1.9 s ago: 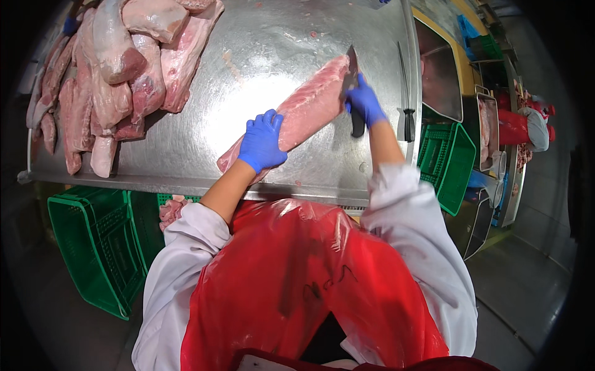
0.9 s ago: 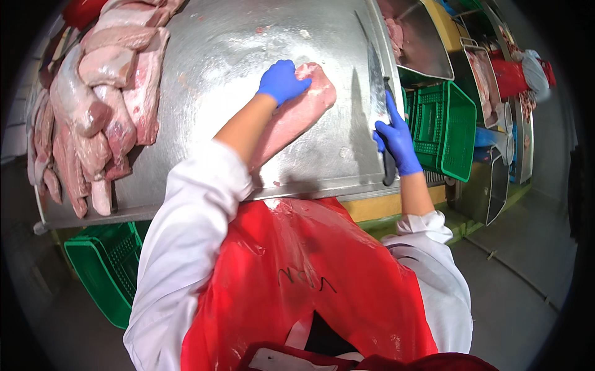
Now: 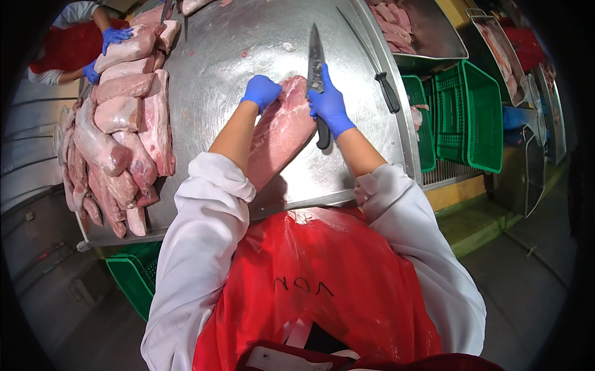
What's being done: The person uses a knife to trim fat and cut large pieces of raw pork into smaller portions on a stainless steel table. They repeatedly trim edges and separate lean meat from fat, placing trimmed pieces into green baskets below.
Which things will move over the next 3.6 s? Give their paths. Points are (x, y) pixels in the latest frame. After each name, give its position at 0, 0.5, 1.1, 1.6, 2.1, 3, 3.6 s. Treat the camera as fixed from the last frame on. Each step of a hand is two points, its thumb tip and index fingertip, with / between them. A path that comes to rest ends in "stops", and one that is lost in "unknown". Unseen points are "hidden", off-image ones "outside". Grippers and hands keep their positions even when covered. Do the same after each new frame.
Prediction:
black-handled butcher knife: (318, 86) (311, 81) (329, 117) (324, 114) (319, 126) (273, 135) (281, 155)
long pork loin: (279, 133) (276, 133) (275, 137) (272, 141) (267, 145) (240, 153) (221, 166)
thin pink pork strip: hidden hidden (276, 95) (270, 94) (257, 98) (225, 104) (183, 130)
left hand: (281, 90)/(274, 94) (276, 88)/(272, 91) (272, 84)/(268, 90) (263, 84)/(264, 88) (247, 78)/(250, 80) (204, 84)/(205, 88) (153, 108)/(153, 109)
right hand: (310, 93)/(324, 64) (305, 88)/(319, 60) (326, 123)/(300, 97) (324, 123)/(298, 103) (317, 131)/(289, 111) (282, 144)/(258, 123) (286, 159)/(253, 142)

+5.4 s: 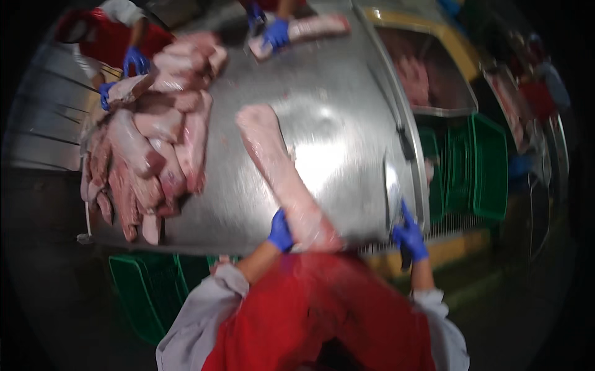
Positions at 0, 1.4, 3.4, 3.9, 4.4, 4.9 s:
black-handled butcher knife: (397, 211) (411, 168) (347, 165) (345, 195) (334, 183) (314, 186)
long pork loin: (287, 184) (294, 157) (294, 159) (292, 164) stops
wide strip of pork fat: hidden hidden (340, 116) (321, 130) (315, 129) (297, 135)
left hand: (283, 206)/(296, 202) (359, 150)/(361, 138) (337, 118)/(331, 117) (323, 110)/(319, 113) (320, 106)/(319, 109) (293, 98)/(294, 102)
right hand: (396, 230)/(402, 202) (401, 180)/(422, 160) (342, 165)/(339, 135) (344, 199)/(338, 169) (326, 182)/(320, 154) (315, 193)/(306, 165)

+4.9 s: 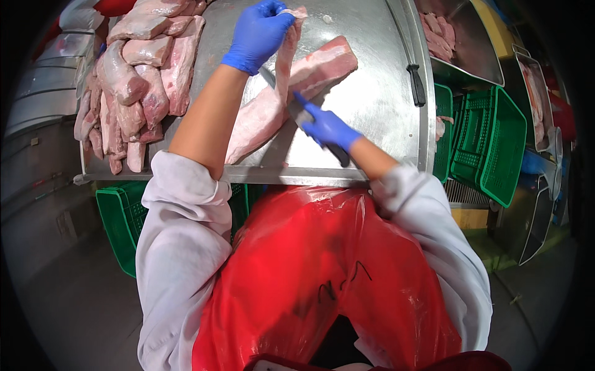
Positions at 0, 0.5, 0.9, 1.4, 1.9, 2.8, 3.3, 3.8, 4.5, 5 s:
black-handled butcher knife: (305, 118) (309, 150) (301, 157) (257, 132) (282, 119) (246, 150) (222, 165) (281, 144) (384, 135) (392, 131)
long pork loin: (287, 95) (285, 97) (282, 97) (275, 98) (293, 94) (285, 90) (268, 92) stops
wide strip of pork fat: (286, 54) (255, 63) (233, 78) (215, 88) (220, 143) (212, 118) (170, 97) outside (334, 118) (341, 116)
left hand: (286, 16)/(288, 21) (235, 11)/(235, 14) (188, 15)/(186, 24) (144, 25)/(149, 27) (217, 145)/(208, 121) (201, 82)/(203, 74) (125, 54)/(124, 50) unknown
right hand: (304, 125)/(300, 95) (308, 155)/(298, 125) (293, 152)/(282, 122) (263, 149)/(256, 118) (286, 132)/(285, 98) (237, 150)/(233, 120) (221, 161)/(219, 127) (301, 165)/(296, 131) (393, 160)/(392, 138) (401, 156)/(400, 136)

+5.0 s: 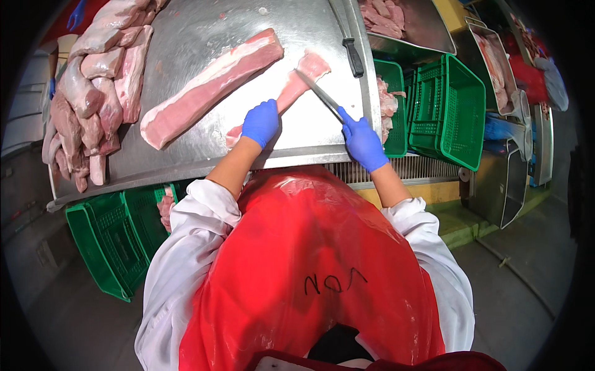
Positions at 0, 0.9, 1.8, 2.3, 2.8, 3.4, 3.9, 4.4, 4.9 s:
black-handled butcher knife: (333, 105) (307, 105) (317, 107) (293, 96) (329, 111) (371, 123) (387, 123) (394, 133) (297, 100)
wide strip of pork fat: (282, 100) (287, 106) (256, 104) (269, 124) (253, 111) (205, 101) (261, 82) (260, 93) (295, 124)
small lean pork piece: hidden hidden hidden hidden hidden (327, 84) (354, 72) (332, 64) (332, 64)
left hand: (274, 112)/(271, 108) (285, 120)/(285, 114) (236, 126)/(236, 121) (255, 148)/(256, 141) (215, 142)/(219, 133) (195, 106)/(199, 105) (280, 147)/(282, 130) (291, 105)/(285, 99) (300, 135)/(297, 133)
right hand: (346, 128)/(342, 108) (324, 123)/(316, 103) (330, 122)/(321, 103) (303, 111)/(297, 93) (341, 126)/(335, 107) (373, 122)/(367, 115) (395, 124)/(385, 118) (393, 138)/(388, 124) (311, 114)/(304, 97)

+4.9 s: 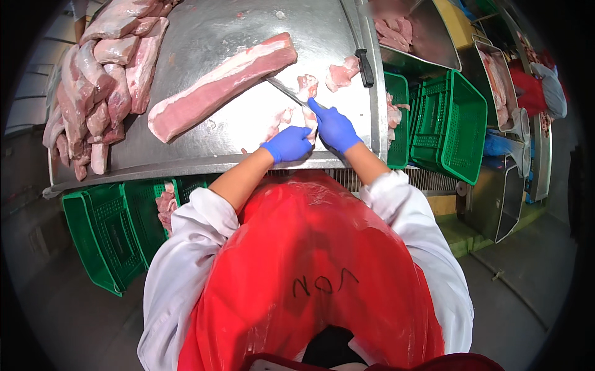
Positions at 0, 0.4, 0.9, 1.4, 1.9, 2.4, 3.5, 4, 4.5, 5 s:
black-handled butcher knife: (307, 105) (327, 104) (381, 146) (433, 194) (367, 106) (310, 57) (292, 79) (322, 126) (291, 58) (276, 59)
long pork loin: (222, 86) (222, 86) (222, 86) (222, 86) (222, 86) (222, 86) (214, 91) (222, 77) (239, 78) (245, 74)
wide strip of pork fat: (305, 128) (201, 118) (340, 17) hidden hidden hidden hidden hidden hidden hidden
small lean pork piece: (342, 73) (342, 73) (342, 73) (337, 70) (195, 138) hidden hidden hidden hidden hidden
small fatty pork scrap: hidden (328, 92) (328, 92) (320, 94) (180, 149) hidden hidden hidden hidden hidden
left hand: (307, 139)/(304, 137) (196, 109)/(199, 103) outside (321, 105)/(327, 90) (182, 149)/(177, 148) (144, 202)/(130, 204) (149, 130)/(139, 113) (226, 62)/(221, 51) (265, 44)/(261, 48) (270, 37)/(263, 38)
right hand: (320, 119)/(314, 102) (336, 114)/(330, 96) (389, 140)/(378, 137) (429, 207)/(425, 197) (360, 127)/(359, 117) (304, 59)/(321, 39) (286, 80)/(305, 61) (315, 132)/(330, 103) (287, 62)/(301, 44) (272, 67)/(280, 46)

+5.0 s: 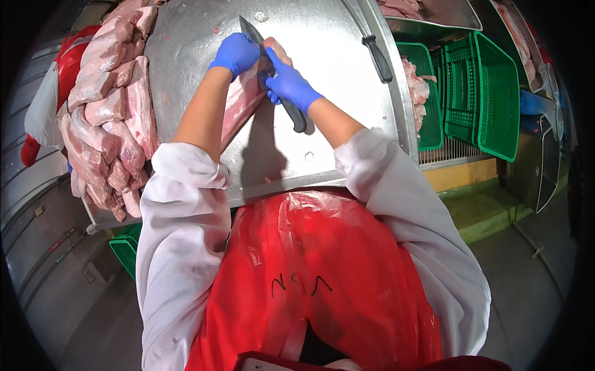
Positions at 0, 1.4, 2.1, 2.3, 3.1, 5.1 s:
black-handled butcher knife: (271, 74) (262, 116) (254, 120) (257, 143) (237, 161) (197, 194)
long pork loin: (244, 97) (224, 117) (215, 122) (211, 129) (191, 144) hidden
narrow strip of pork fat: hidden (229, 74) (216, 81) (202, 83) (174, 109) hidden
left hand: (256, 47)/(250, 50) (229, 42)/(230, 46) (209, 46)/(210, 47) (188, 47)/(187, 49) (143, 58)/(142, 62) unknown
right hand: (269, 87)/(270, 56) (255, 117)/(252, 86) (248, 121)/(238, 91) (250, 140)/(240, 109) (229, 160)/(222, 128) (198, 193)/(181, 176)

